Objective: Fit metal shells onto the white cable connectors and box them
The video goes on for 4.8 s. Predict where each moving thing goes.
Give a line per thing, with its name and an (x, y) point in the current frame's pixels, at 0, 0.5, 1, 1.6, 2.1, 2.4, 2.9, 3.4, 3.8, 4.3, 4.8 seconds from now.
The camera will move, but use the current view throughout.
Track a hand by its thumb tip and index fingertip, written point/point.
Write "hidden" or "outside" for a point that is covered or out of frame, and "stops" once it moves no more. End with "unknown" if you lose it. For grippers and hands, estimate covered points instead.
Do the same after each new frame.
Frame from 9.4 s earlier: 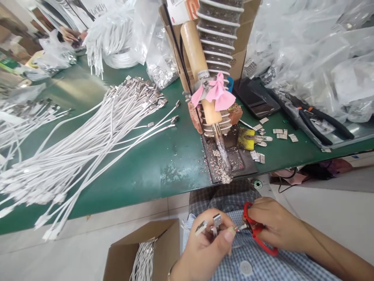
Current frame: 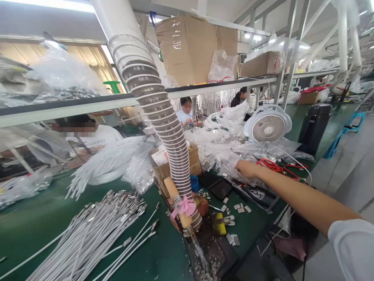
metal USB connector: hidden (244, 165) outside outside outside outside outside outside (222, 276) (221, 272) (221, 272)
thin solder wire: hidden hidden hidden hidden hidden outside outside outside outside (226, 280) (225, 280)

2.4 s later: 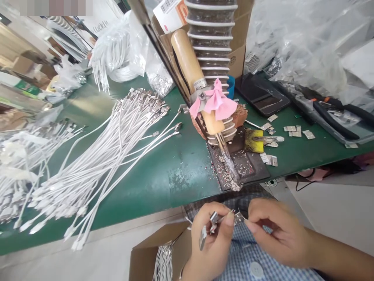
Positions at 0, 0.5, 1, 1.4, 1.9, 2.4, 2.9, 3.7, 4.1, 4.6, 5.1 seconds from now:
small bunch of white cables: (212, 225) (212, 213) (211, 209) (208, 197) (206, 194) (206, 194) (207, 195) (209, 197) stops
metal USB connector: (238, 216) (245, 200) (243, 196) (241, 184) (242, 182) (243, 182) (242, 183) (242, 184) (242, 186) (243, 183) (243, 183)
thin solder wire: (243, 219) (252, 210) (249, 205) (246, 193) stops
left hand: (227, 215)/(227, 218) (231, 208)/(234, 215) (232, 203)/(237, 210) (230, 190)/(233, 197) (230, 187)/(232, 194) (230, 188)/(233, 195) (229, 189)/(232, 196) (229, 190)/(233, 196) (233, 194)/(237, 200) (231, 194)/(234, 200) (232, 191)/(235, 198)
right hand: (251, 222)/(254, 232) (263, 216)/(261, 223) (262, 211)/(260, 218) (259, 197)/(258, 205) (263, 196)/(261, 204) (261, 195)/(260, 205) (260, 198)/(258, 207) (257, 197)/(256, 207) (257, 197)/(255, 207) (256, 193)/(256, 203) (257, 194)/(255, 203)

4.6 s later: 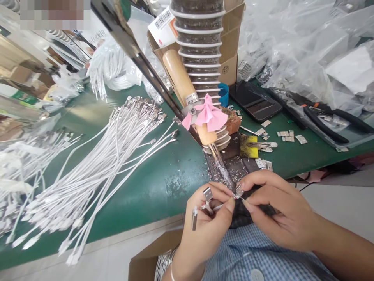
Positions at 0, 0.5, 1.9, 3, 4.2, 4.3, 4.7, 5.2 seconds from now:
small bunch of white cables: (207, 207) (207, 206) (208, 205) (212, 215) (223, 230) (222, 228) (221, 224) (222, 225)
metal USB connector: (239, 190) (239, 191) (239, 191) (242, 200) (244, 202) (244, 199) (241, 190) (241, 190)
thin solder wire: (242, 199) (242, 199) (240, 199) (246, 207) hidden hidden hidden hidden
left hand: (229, 202)/(231, 208) (229, 199)/(232, 207) (231, 197)/(233, 205) (236, 208)/(237, 214) (235, 211)/(241, 217) (234, 209)/(240, 214) (230, 204)/(235, 205) (230, 202)/(236, 206)
right hand: (252, 201)/(252, 211) (253, 201)/(252, 211) (251, 198)/(249, 209) (258, 210)/(256, 221) (253, 202)/(242, 201) (257, 197)/(244, 197) (253, 197)/(248, 202) (252, 199)/(247, 207)

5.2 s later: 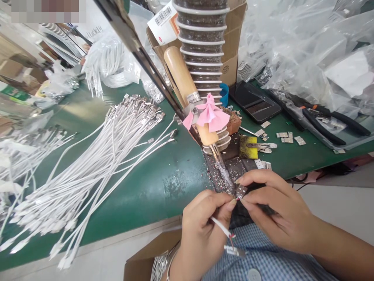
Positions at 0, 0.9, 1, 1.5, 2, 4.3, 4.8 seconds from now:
small bunch of white cables: (221, 226) (222, 228) (222, 228) (221, 229) (224, 233) hidden outside
metal USB connector: (241, 191) (241, 192) (241, 192) (241, 192) (243, 200) hidden hidden
right hand: (252, 201)/(247, 208) (251, 201)/(247, 210) (249, 200)/(246, 209) (250, 201)/(246, 209) (254, 206)/(251, 215) unknown

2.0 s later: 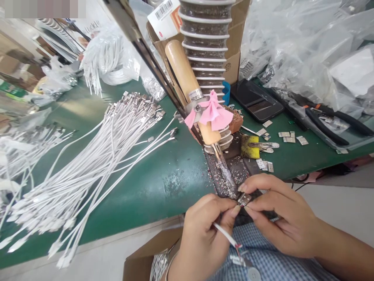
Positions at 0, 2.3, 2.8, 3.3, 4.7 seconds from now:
small bunch of white cables: (225, 233) hidden outside outside (208, 222)

